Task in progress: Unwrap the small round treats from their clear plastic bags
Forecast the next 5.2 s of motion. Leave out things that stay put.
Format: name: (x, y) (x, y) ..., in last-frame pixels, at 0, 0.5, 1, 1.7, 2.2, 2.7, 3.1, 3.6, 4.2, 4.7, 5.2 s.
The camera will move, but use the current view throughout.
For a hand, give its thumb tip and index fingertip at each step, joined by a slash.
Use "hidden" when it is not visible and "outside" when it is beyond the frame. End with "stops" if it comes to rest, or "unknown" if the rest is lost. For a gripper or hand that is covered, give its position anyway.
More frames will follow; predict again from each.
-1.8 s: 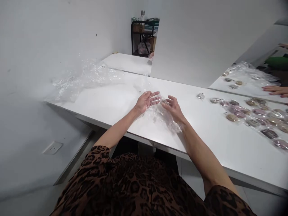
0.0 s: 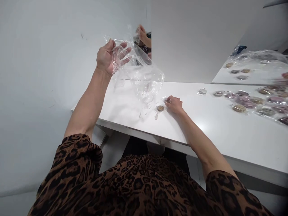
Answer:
clear plastic bag: (140, 78) (123, 94) (119, 93) (114, 92) stops
clear plastic bag: hidden (147, 86) (147, 86) (147, 86) (147, 86) (147, 86) (147, 86) (154, 86) (169, 102) (168, 105) (183, 102)
purple round treat: (169, 100) (167, 99) (161, 107) (163, 109) (196, 119) hidden hidden hidden hidden hidden hidden
brown round treat: (161, 109) (161, 109) (161, 110) (161, 112) (194, 123) hidden hidden hidden hidden hidden hidden
left hand: (112, 39)/(115, 45) (98, 64)/(103, 68) unknown
right hand: (165, 103)/(166, 101) (167, 102)/(170, 102) (162, 109)/(167, 107) (163, 105)/(163, 107) (194, 114)/(198, 114) unknown

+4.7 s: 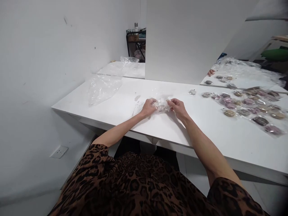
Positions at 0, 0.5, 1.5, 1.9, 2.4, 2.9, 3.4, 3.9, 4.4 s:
clear plastic bag: (162, 105) (176, 102) (160, 102) (156, 92) (159, 86) (163, 77) (147, 71) (108, 78) (99, 89)
pink round treat: hidden (169, 107) (161, 104) (158, 102) (158, 101) (149, 114) (149, 114) (149, 114) (154, 110)
yellow round treat: hidden (176, 103) (163, 99) (157, 97) (160, 94) (157, 109) stops
left hand: (159, 106)/(156, 103) (152, 109)/(152, 104) (161, 80)/(159, 85) (159, 66)/(159, 69) (162, 53)/(163, 56) (167, 30)/(169, 34) (137, 29)/(141, 34) (98, 70)/(88, 68) (156, 114)/(156, 105)
right hand: (166, 99)/(171, 103) (186, 95)/(189, 97) (172, 97)/(175, 99) (172, 97)/(173, 99) (176, 97)/(176, 99) (178, 96)/(179, 98) (177, 91)/(174, 96) (152, 113)/(151, 107) (158, 106)/(156, 110)

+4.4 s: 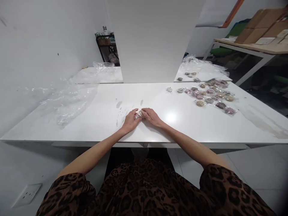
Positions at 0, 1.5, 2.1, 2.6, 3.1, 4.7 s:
clear plastic bag: hidden hidden hidden (132, 77) (132, 77) (140, 91)
yellow round treat: (140, 113) (196, 79) hidden hidden hidden hidden
left hand: (141, 118)/(139, 109) (164, 105)/(166, 105) (167, 107)/(169, 106) (170, 110)/(172, 108) (169, 109)/(169, 106) (129, 92)/(127, 96)
right hand: (141, 111)/(140, 114) (197, 79)/(204, 78) (193, 94)/(199, 93) (226, 103)/(234, 100) (179, 91)/(179, 87) (215, 87)/(214, 85)

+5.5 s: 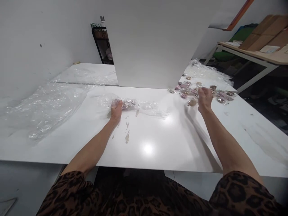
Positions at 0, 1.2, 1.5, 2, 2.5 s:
clear plastic bag: (134, 107) (121, 161) (124, 176) (140, 162) (131, 187)
tan round treat: hidden hidden hidden (130, 115) (137, 130)
purple round treat: hidden (129, 122) (136, 133) (130, 127) (134, 129)
left hand: (124, 99)/(121, 103) (117, 109)/(122, 113) (135, 122)/(139, 123) (130, 123)/(127, 114) (136, 119)/(136, 123)
right hand: (201, 86)/(198, 87) (138, 125)/(141, 126) (137, 123)/(142, 123) (151, 126)/(151, 124) (133, 106)/(136, 104)

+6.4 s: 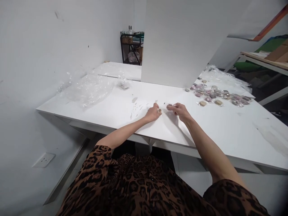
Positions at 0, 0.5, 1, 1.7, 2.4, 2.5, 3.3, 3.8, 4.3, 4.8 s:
clear plastic bag: (123, 82) (123, 82) (121, 83) (147, 108) (153, 111) (154, 112) (159, 123) (157, 123) (155, 126) (156, 123)
tan round treat: (159, 111) (187, 106) hidden hidden hidden hidden hidden hidden hidden hidden
purple round treat: (170, 107) (189, 107) hidden hidden hidden hidden hidden hidden hidden hidden
left hand: (162, 113)/(159, 108) (163, 108)/(163, 103) (125, 85)/(119, 78) (155, 114)/(155, 114) (136, 111)/(138, 110) (136, 112)/(139, 112) (164, 112)/(159, 119) (158, 111)/(155, 111) (158, 115)/(152, 108) (137, 107)/(139, 104)
right hand: (166, 106)/(173, 107) (187, 98)/(190, 101) (177, 107)/(183, 104) (154, 104)/(157, 106) (191, 107)/(192, 106) (189, 106)/(191, 106) (189, 107)/(181, 114) (173, 119)/(177, 117) unknown

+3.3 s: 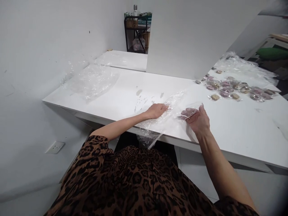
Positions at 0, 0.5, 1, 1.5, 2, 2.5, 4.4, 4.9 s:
clear plastic bag: (164, 119) (163, 119) (161, 121) (161, 118) (162, 116) (168, 118) hidden (152, 56)
left hand: (170, 107)/(164, 113) (164, 105)/(161, 105) (163, 109)/(157, 102) (141, 101)/(143, 97) (148, 105)/(147, 103) (127, 99)/(127, 98) (146, 95)/(147, 93) (146, 54)/(154, 53)
right hand: (199, 102)/(189, 109) (180, 114)/(184, 112) unknown

